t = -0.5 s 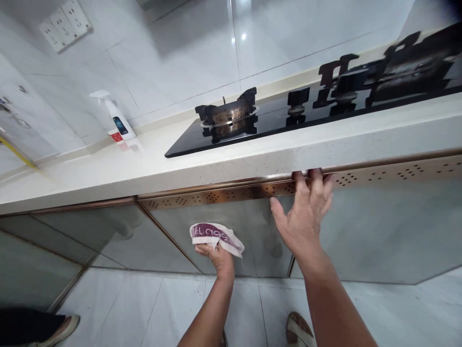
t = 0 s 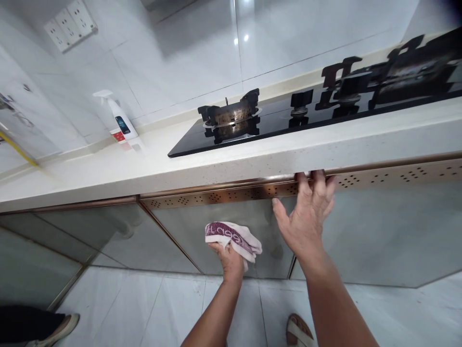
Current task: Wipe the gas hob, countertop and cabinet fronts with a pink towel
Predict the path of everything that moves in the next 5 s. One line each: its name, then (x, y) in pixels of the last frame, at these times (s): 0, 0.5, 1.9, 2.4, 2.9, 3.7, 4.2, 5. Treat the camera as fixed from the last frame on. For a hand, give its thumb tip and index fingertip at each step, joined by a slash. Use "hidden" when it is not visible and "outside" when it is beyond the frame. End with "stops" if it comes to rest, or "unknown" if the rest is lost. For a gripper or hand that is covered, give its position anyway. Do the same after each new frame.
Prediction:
pink towel with purple band: (234, 239) (252, 236) (226, 202) (273, 198) (337, 193) (237, 227) (205, 225) (266, 195)
left hand: (233, 235)/(221, 233) (249, 228)/(234, 217) (211, 226)/(211, 207) (212, 225)/(208, 206) (214, 226)/(211, 207) (230, 245)/(223, 207) (201, 225)/(196, 213) (194, 225)/(190, 208)
right hand: (276, 200)/(300, 172) (278, 204)/(285, 180) (221, 216)/(204, 206) unknown

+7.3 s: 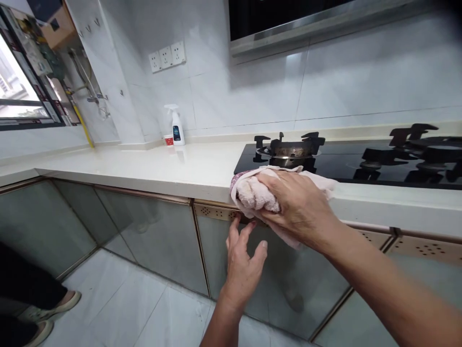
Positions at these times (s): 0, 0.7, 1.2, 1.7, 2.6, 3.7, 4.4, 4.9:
pink towel with purple band: (271, 196) (330, 204) (383, 211) (212, 192) (312, 193) (295, 193) (264, 193) (342, 208)
left hand: (261, 244)/(256, 223) (242, 225)/(237, 204) (209, 173)/(212, 174) (187, 166)/(195, 162) (194, 171)/(195, 173) (195, 170)/(195, 173) (261, 200)/(257, 170) (345, 213)/(341, 178)

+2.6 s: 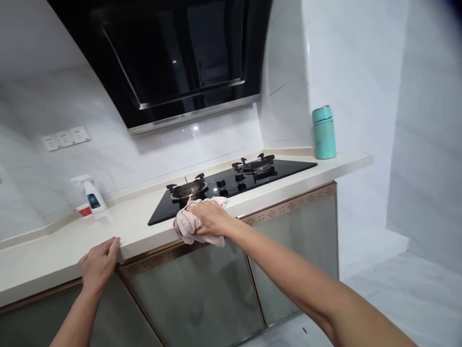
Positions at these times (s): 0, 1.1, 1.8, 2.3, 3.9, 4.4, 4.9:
pink towel with purple band: (196, 223) (189, 226) (173, 234) (212, 224) (186, 230) (123, 257) (215, 226)
left hand: (116, 241)/(120, 242) (116, 240)/(120, 241) (171, 241)/(165, 220) (214, 226)/(207, 208) (186, 238)/(181, 218) (122, 259)/(112, 244) (220, 228)/(211, 207)
right hand: (194, 234)/(187, 213) (186, 237)/(178, 214) (196, 213)/(195, 210) (201, 198)/(201, 206) (200, 201)/(203, 206) (197, 208)/(199, 206) (200, 196)/(201, 200)

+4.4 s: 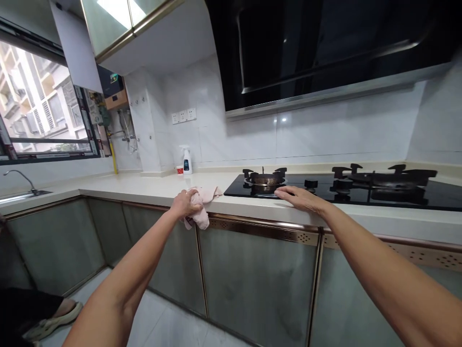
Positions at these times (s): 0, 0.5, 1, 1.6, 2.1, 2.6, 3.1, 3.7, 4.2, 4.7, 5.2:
pink towel with purple band: (201, 204) (289, 217) (230, 207) (221, 207) (274, 212) (228, 207) (287, 220) (278, 216) (290, 218) (395, 230) (274, 213)
left hand: (200, 205)/(196, 192) (295, 222)/(290, 198) (225, 211)/(224, 193) (222, 210)/(219, 194) (273, 218)/(272, 198) (224, 207)/(224, 192) (291, 215)/(283, 194) (263, 193)/(256, 193) (257, 191)/(256, 191) (261, 192)/(256, 191) (255, 189)/(256, 189)
right hand: (274, 192)/(274, 193) (282, 182)/(279, 188) (285, 183)/(279, 191) (278, 186)/(277, 194) (282, 184)/(281, 193) (288, 177)/(281, 185) (278, 183)/(275, 194) (283, 188)/(283, 183) (271, 197)/(274, 198) (369, 194)/(370, 200) (253, 193)/(260, 191)

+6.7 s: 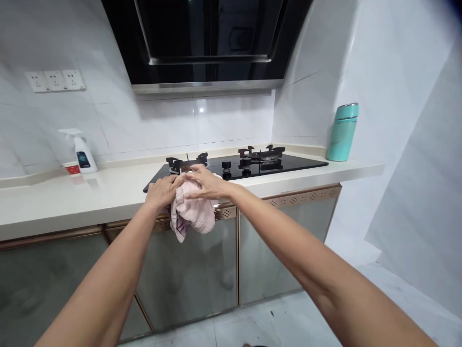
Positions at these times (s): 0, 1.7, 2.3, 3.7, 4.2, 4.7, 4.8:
pink towel with purple band: (193, 205) (137, 219) (196, 206) (156, 216) (129, 227) (199, 212) (205, 211)
left hand: (183, 174)/(182, 180) (155, 193)/(151, 195) (206, 196)/(199, 189) (169, 201)/(164, 192) (132, 198)/(129, 201) (215, 197)/(203, 195) (222, 198)/(209, 194)
right hand: (184, 199)/(184, 178) (211, 179)/(211, 181) (215, 178)/(214, 179) (215, 180)/(215, 181) stops

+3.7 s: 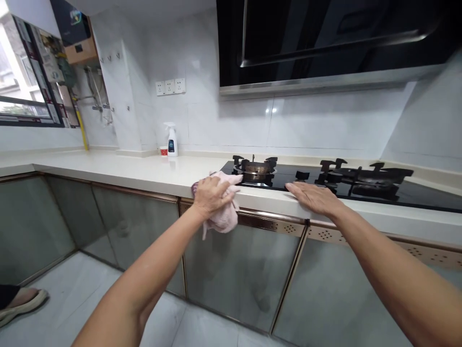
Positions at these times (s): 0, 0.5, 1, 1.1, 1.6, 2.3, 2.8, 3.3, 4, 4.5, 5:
pink towel with purple band: (220, 202) (197, 204) (261, 213) (267, 214) (264, 218) (270, 211) (272, 214) (368, 227) (292, 209) (357, 209) (252, 205)
left hand: (235, 193)/(230, 183) (205, 181)/(201, 183) (284, 203)/(269, 197) (292, 206)/(276, 198) (289, 178)/(278, 177) (257, 183)/(249, 184) (252, 177)/(249, 183) (259, 177)/(253, 182) (254, 173)/(248, 179) (258, 175)/(251, 180) (253, 170)/(249, 178)
right hand: (287, 185)/(284, 187) (288, 187)/(286, 188) (286, 188)/(284, 188) (287, 188)/(284, 188) (280, 198)/(276, 187) (277, 196)/(269, 177) (266, 211)/(270, 193) (345, 190)/(347, 190) (289, 177)/(290, 179) (336, 178)/(354, 183) (244, 179)/(247, 176)

